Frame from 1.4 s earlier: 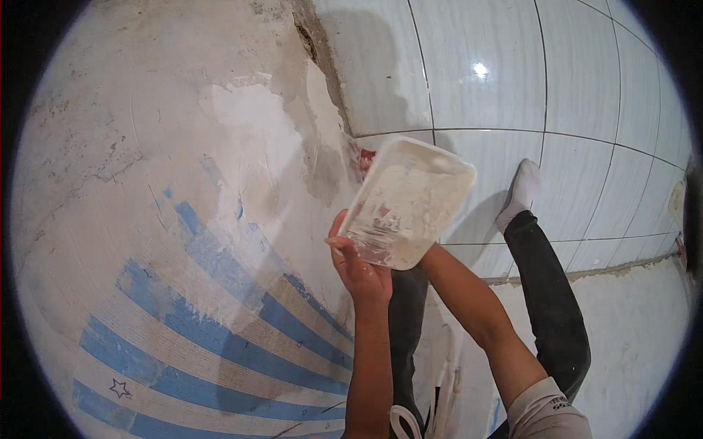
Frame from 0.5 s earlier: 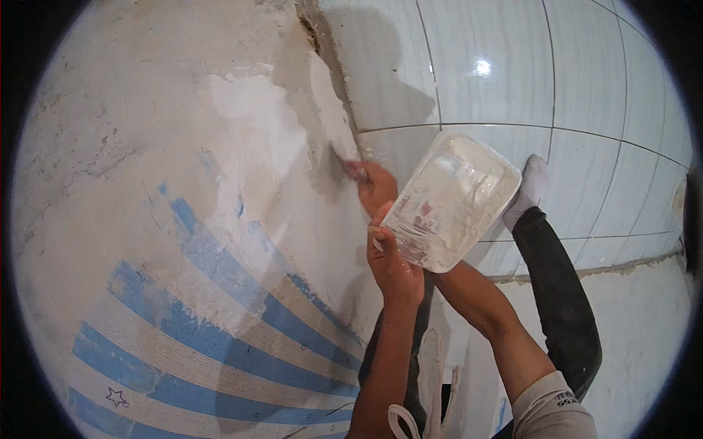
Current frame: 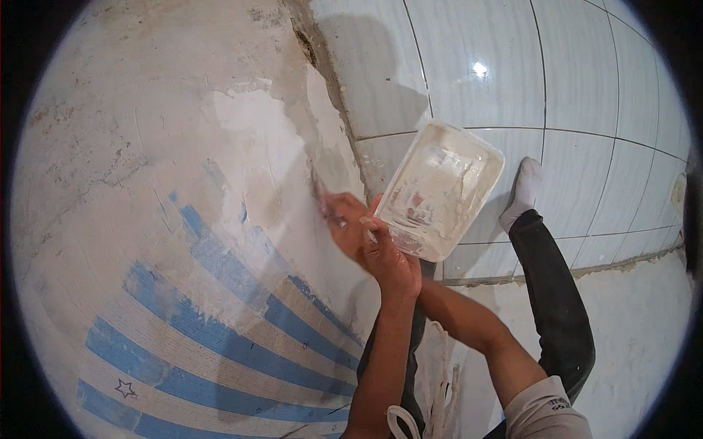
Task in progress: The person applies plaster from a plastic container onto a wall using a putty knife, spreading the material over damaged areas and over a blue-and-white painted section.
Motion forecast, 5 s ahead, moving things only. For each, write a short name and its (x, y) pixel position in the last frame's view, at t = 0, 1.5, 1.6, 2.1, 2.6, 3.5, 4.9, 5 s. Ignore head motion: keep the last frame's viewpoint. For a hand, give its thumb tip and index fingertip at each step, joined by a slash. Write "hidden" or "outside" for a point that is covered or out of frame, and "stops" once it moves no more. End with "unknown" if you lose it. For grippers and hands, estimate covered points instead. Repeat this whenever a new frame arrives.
translucent plastic plaster container: (439, 191) (490, 191) (489, 189) (494, 175) (424, 221) hidden (325, 123) (302, 164)
red putty knife: (323, 195) (346, 214) (361, 191) (421, 138) (557, 29) hidden hidden hidden
left hand: (369, 222)/(382, 198) (422, 211)/(433, 194) (421, 211)/(427, 196) (434, 200)/(441, 181) (321, 273)/(350, 226) unknown
right hand: (377, 211)/(345, 203) (364, 220)/(363, 210) (374, 202)/(374, 193) (513, 162)/(503, 159) (595, 21)/(570, 27) unknown

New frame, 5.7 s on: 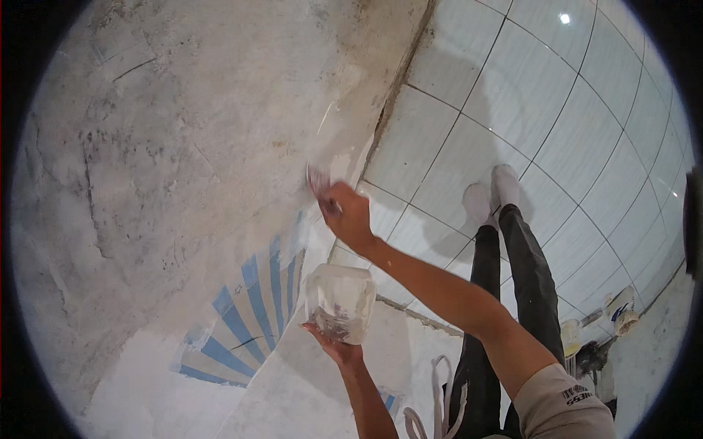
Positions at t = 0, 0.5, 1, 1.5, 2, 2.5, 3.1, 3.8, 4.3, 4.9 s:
translucent plastic plaster container: (341, 303) (349, 307) (359, 313) (336, 336) (334, 344) (343, 319) (331, 317) (324, 332) (337, 333) (349, 329)
red putty knife: (321, 187) (346, 143) (350, 116) (380, 116) (317, 178) (388, 203) (343, 166) (272, 247) (244, 255) (244, 221)
left hand: (302, 327)/(313, 303) (304, 330)/(319, 306) (304, 340)/(319, 311) (282, 347)/(300, 327) (285, 354)/(301, 334) (300, 332)/(312, 311) (303, 340)/(312, 321) (300, 352)/(305, 336) (309, 353)/(317, 337) (319, 345)/(328, 331)
right hand: (324, 199)/(326, 197) (353, 141)/(358, 138) (348, 132)/(354, 119) (386, 136)/(389, 130) (321, 194)/(319, 185) (396, 209)/(397, 204) (352, 174)/(353, 164) (277, 249)/(275, 245) (253, 259)/(247, 259) (260, 218)/(251, 220)

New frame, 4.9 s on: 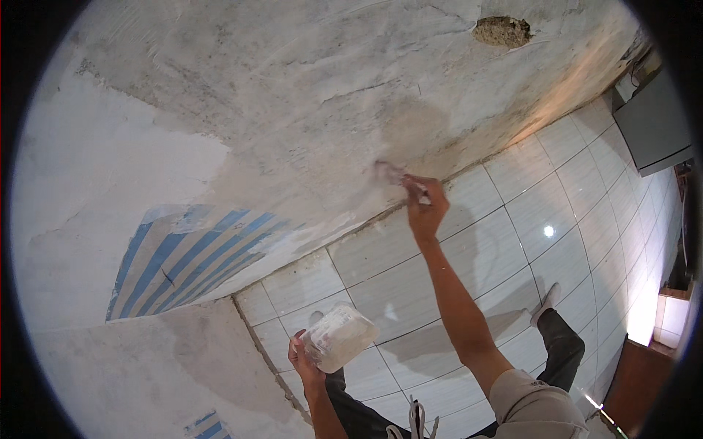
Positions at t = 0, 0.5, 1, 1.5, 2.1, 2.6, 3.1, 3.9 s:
translucent plastic plaster container: (338, 337) (338, 328) (359, 294) (399, 301) (389, 308) (378, 301) (361, 295) (343, 295)
red putty knife: (395, 176) (365, 197) (395, 280) (407, 326) (395, 330) (393, 330) (410, 226) (349, 250)
left hand: (293, 339)/(306, 332) (292, 323)/(307, 318) (305, 294)/(320, 286) (352, 288)/(366, 286) (344, 295)/(360, 298) (336, 294)/(350, 294) (325, 300)/(338, 299) (304, 296)/(313, 288)
right hand: (410, 185)/(411, 179) (360, 209)/(363, 206) (412, 279)/(404, 273) (423, 326)/(413, 325) (416, 331)/(405, 328) (408, 324)/(396, 319) (419, 228)/(418, 222) (350, 257)/(353, 247)

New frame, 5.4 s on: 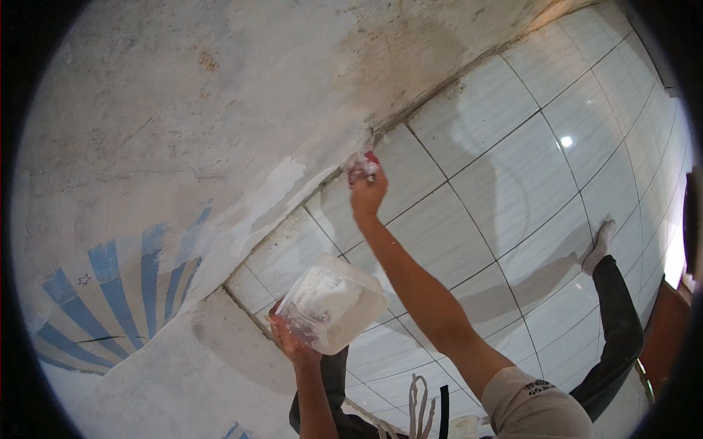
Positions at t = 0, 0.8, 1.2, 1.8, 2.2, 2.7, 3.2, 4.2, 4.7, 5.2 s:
translucent plastic plaster container: (332, 305) (295, 315) (306, 315) (306, 321) (294, 321) (292, 319) (294, 318) (297, 304) (290, 278) (286, 279)
red putty knife: (361, 157) (292, 170) (393, 141) (279, 203) (358, 125) (309, 157) (366, 114) (391, 140) (350, 143) (347, 178)
left hand: (265, 319)/(279, 294) (244, 311)/(258, 293) (251, 313)/(272, 301) (245, 322)/(263, 302) (236, 325)/(251, 305) (231, 326)/(242, 301) (231, 324)/(244, 298) (237, 301)/(250, 283) (232, 273)/(250, 253) (235, 302)/(252, 273)
right hand: (358, 168)/(361, 156) (282, 195)/(290, 161) (384, 164)/(389, 140) (307, 215)/(290, 205) (382, 142)/(373, 126) (313, 186)/(309, 169) (363, 142)/(366, 119) (384, 153)/(390, 134) (363, 176)/(366, 152) (351, 185)/(342, 167)

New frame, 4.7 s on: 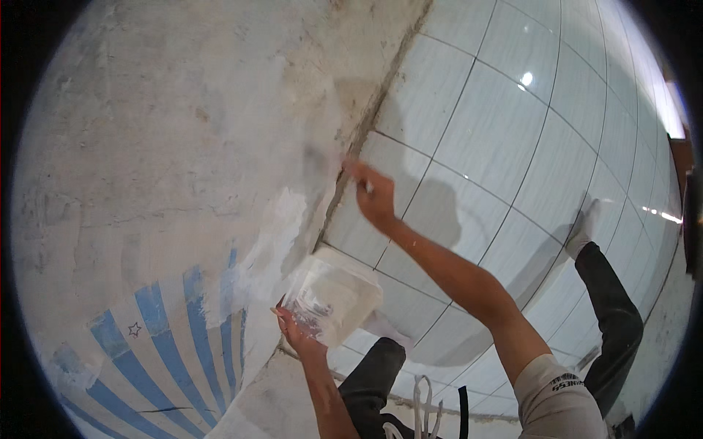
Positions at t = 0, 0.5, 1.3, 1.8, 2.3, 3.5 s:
translucent plastic plaster container: (331, 297) (327, 300) (328, 316) (342, 300) (342, 299) (332, 300)
red putty knife: (333, 161) (345, 194) (328, 183) (342, 157) (341, 142) (331, 135)
left hand: (275, 310)/(287, 290) (286, 335)/(295, 307) (288, 345)/(291, 326) (293, 326)/(299, 310) (293, 324)/(299, 306) (282, 326)/(288, 310)
right hand: (357, 183)/(349, 162) (352, 198)/(338, 186) (339, 204)/(330, 187) (354, 174)/(346, 153) (351, 163)/(348, 141) (329, 153)/(328, 151)

